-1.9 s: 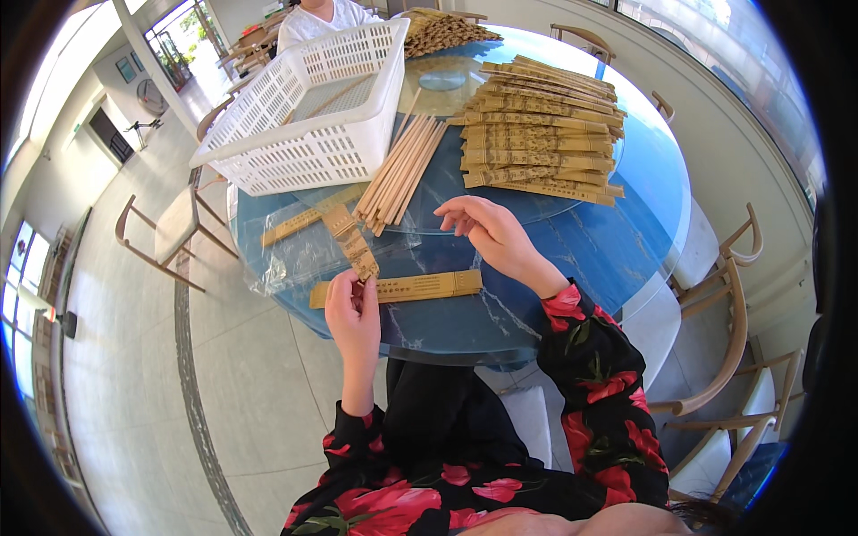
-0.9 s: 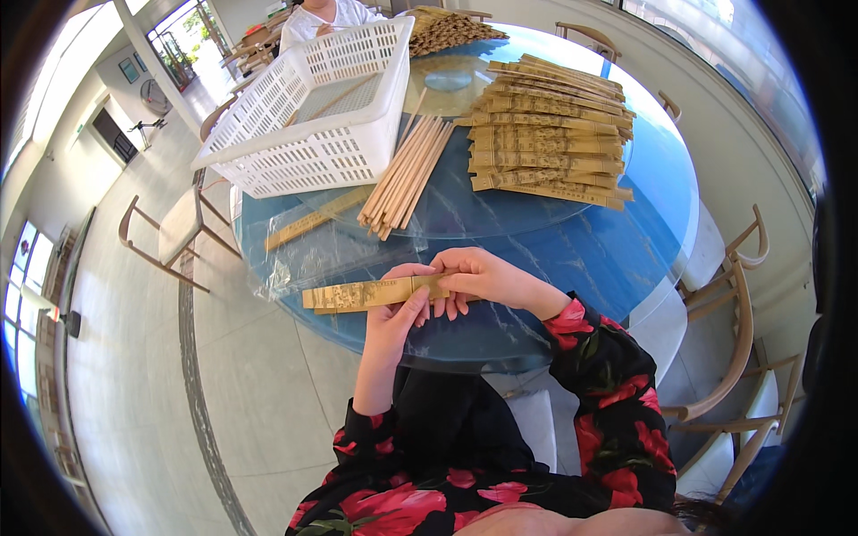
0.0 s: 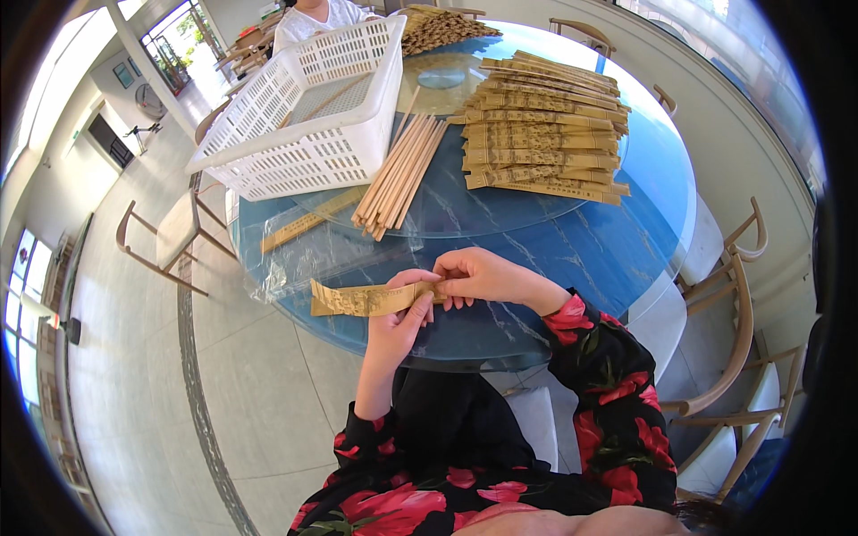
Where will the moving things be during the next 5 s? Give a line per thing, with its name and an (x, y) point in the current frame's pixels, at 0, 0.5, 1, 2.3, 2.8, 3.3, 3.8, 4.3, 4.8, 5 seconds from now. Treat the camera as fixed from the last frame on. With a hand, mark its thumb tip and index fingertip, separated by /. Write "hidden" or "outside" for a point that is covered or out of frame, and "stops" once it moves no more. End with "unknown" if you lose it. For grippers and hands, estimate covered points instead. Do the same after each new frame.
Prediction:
printed kraft paper chopstick sleeve: (373, 300) (378, 291) (377, 292) (363, 283) (361, 274) (359, 278) (340, 285) stops
wooden chopstick: hidden hidden hidden hidden hidden hidden (468, 157) (468, 190) (461, 209) (463, 209)
left hand: (430, 295)/(432, 278) (438, 303)/(433, 283) (433, 298)/(428, 281) (423, 285)/(418, 274) (411, 273)/(409, 262) (398, 275)/(395, 263) (382, 275)/(382, 262) (371, 274)/(372, 261) unknown
right hand: (435, 287)/(435, 293) (439, 298)/(438, 302) (436, 294)/(435, 296) (433, 284)/(429, 283) (425, 216)/(412, 204) (412, 220)/(397, 209) (561, 137)/(555, 139) (537, 150)/(530, 153) (528, 154)/(522, 159) (524, 156)/(517, 164)

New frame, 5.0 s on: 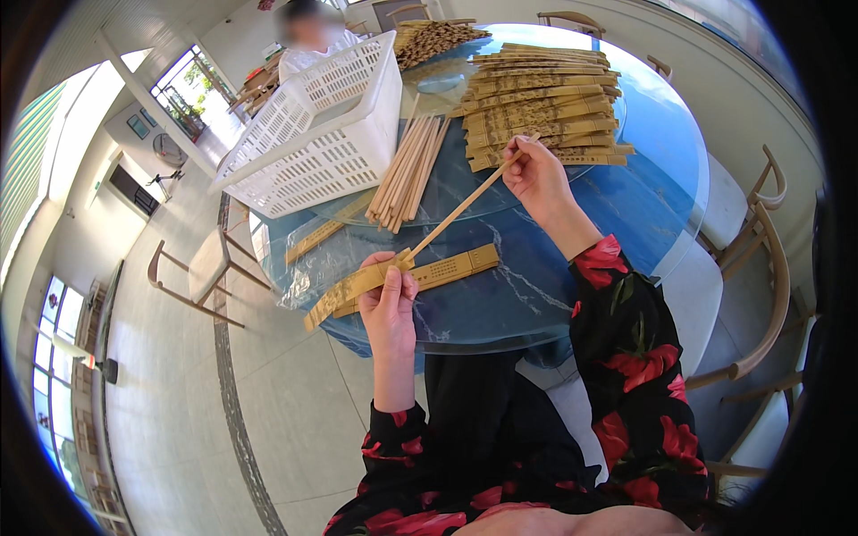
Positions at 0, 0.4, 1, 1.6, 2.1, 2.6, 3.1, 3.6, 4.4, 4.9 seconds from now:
printed kraft paper chopstick sleeve: (355, 284) (353, 284) (342, 292) (342, 293) (346, 292) (338, 291) (341, 259) (330, 250) (336, 277) (346, 284)
wooden chopstick: (471, 198) (464, 194) (453, 203) (453, 208) (438, 224) (415, 264) hidden hidden hidden hidden
left hand: (390, 270)/(386, 255) (384, 273)/(375, 253) (364, 283)/(361, 257) (364, 286)/(361, 259) (369, 285)/(365, 256) (386, 286)/(388, 253) (402, 285)/(402, 253) (398, 277)/(406, 254) (390, 270)/(397, 260) (404, 276)/(405, 257)
right hand: (518, 137)/(514, 145) (515, 136)/(512, 146) (504, 150)/(497, 160) (501, 162)/(492, 175) (482, 180)/(464, 201) (447, 247)/(426, 248) (446, 285)/(446, 276) (451, 290)/(449, 285) (453, 272)/(455, 264) (448, 269)/(435, 256)

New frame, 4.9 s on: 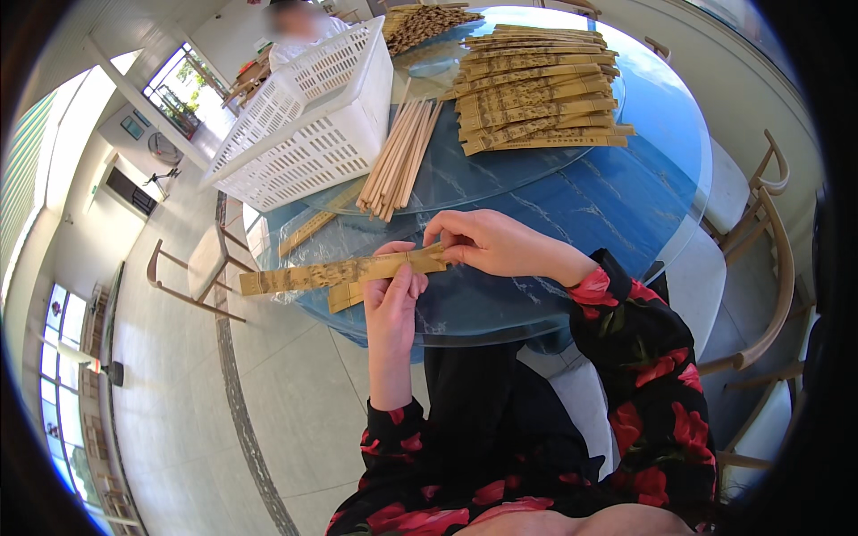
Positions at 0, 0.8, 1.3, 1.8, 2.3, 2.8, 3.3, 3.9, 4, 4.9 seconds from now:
printed kraft paper chopstick sleeve: (343, 272) (355, 271) (345, 274) (346, 275) (348, 277) (341, 283) (339, 285) (339, 286) (339, 285) (336, 294)
wooden chopstick: hidden hidden hidden hidden (481, 107) (484, 162) (480, 175) (483, 173) (483, 173) (434, 213)
left hand: (402, 263)/(404, 243) (409, 260)/(415, 239) (399, 252)/(404, 236) (396, 256)/(401, 238) (394, 256)/(400, 238) (384, 259)/(390, 240) (380, 259)/(386, 241) (376, 260)/(381, 242) stops
right hand: (449, 254)/(435, 241) (446, 248)/(443, 247) (432, 193)/(417, 182) (420, 196)/(413, 192) (499, 91)/(504, 83) (546, 104)/(550, 114) (540, 108)/(542, 120) (543, 108)/(546, 118) (543, 108)/(547, 118) (497, 152)/(498, 163)

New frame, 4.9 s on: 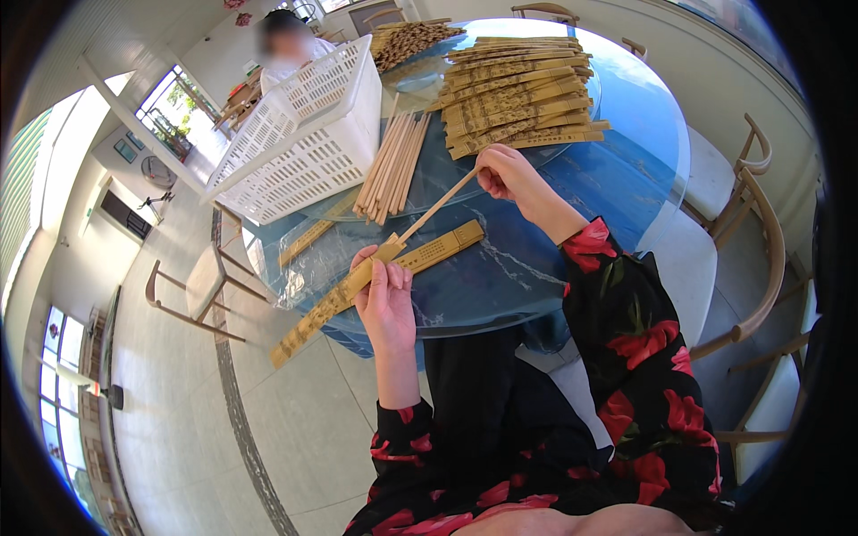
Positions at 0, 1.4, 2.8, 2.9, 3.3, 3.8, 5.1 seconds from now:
printed kraft paper chopstick sleeve: (335, 299) (358, 235) (367, 239) (364, 245) (363, 248) (362, 258) (362, 247)
wooden chopstick: (424, 218) (436, 188) (438, 209) (438, 222) (435, 228) hidden hidden
left hand: (373, 262)/(373, 247) (283, 277)/(292, 255) (297, 264)/(305, 248) (304, 261)/(311, 247) (302, 263)/(308, 254) (307, 258)/(315, 254) (320, 256)/(327, 245)
right hand: (480, 157)/(481, 168) (488, 144)/(487, 156) (443, 201)/(437, 206) (442, 217)/(437, 223) (445, 213)/(414, 221) (424, 248)/(396, 241) (437, 219)/(422, 223)

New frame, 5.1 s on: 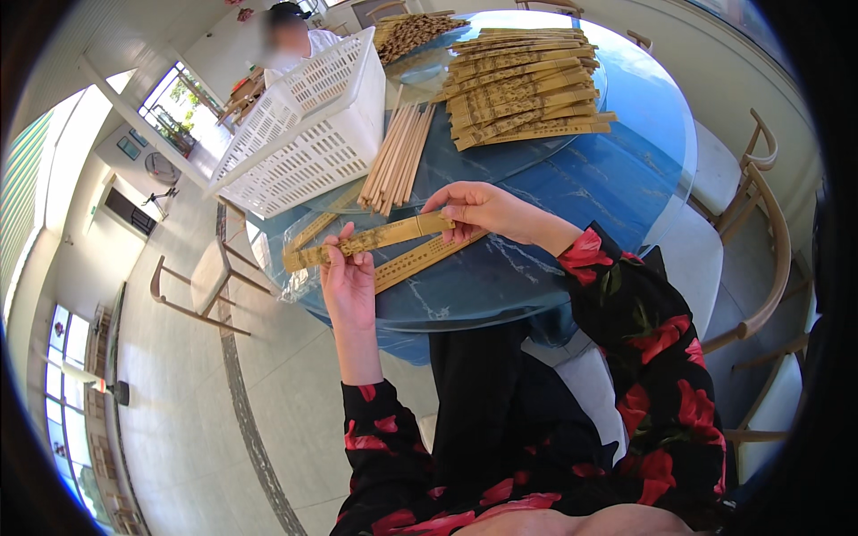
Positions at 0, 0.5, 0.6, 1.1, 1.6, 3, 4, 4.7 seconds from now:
left hand: (324, 248)/(331, 237) (349, 243)/(356, 225) (346, 245)/(353, 228) (348, 243)/(359, 224) (360, 246)/(369, 224) (388, 251)/(400, 241) (425, 261)/(425, 239) (424, 262)/(423, 240)
right hand: (443, 211)/(427, 215) (440, 212)/(435, 220) (439, 218)/(432, 226) (440, 212)/(432, 221) (435, 198)/(419, 207) (436, 161)/(428, 148) (461, 223)/(460, 213) (470, 237)/(456, 228)

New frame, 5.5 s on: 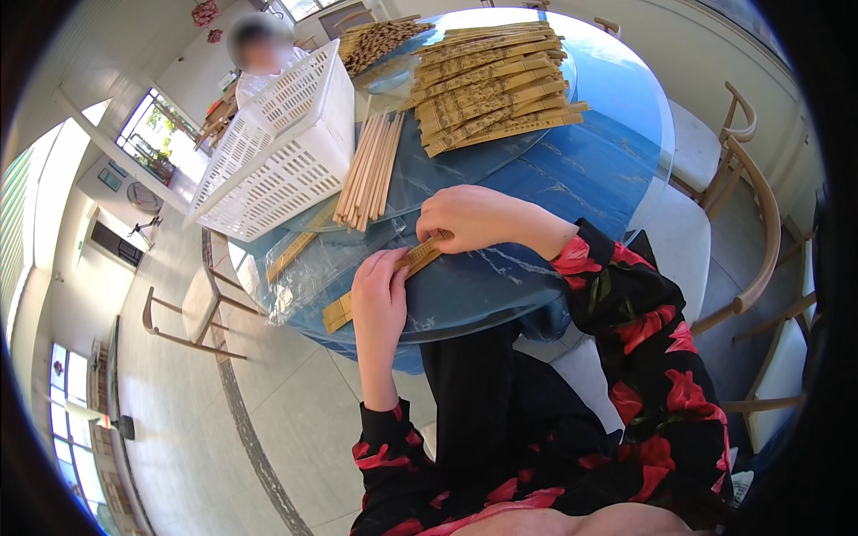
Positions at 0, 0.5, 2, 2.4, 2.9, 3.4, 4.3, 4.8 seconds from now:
printed kraft paper chopstick sleeve: (401, 271) (399, 268) (357, 262) (367, 278) (371, 277) (372, 276) (369, 272) (349, 280)
left hand: (401, 267)/(401, 250) (401, 268)/(397, 256) (364, 254)/(361, 247) (396, 255)/(396, 245) (407, 258)/(406, 246) (423, 263)/(411, 243) (411, 262)/(410, 246) (410, 255)/(409, 245)
right hand: (439, 243)/(434, 240) (441, 231)/(441, 230) (425, 248)/(431, 256) (422, 251)/(429, 269) (429, 260)/(431, 273) (427, 256)/(430, 262) (426, 256)/(430, 264) (417, 218)/(411, 219)

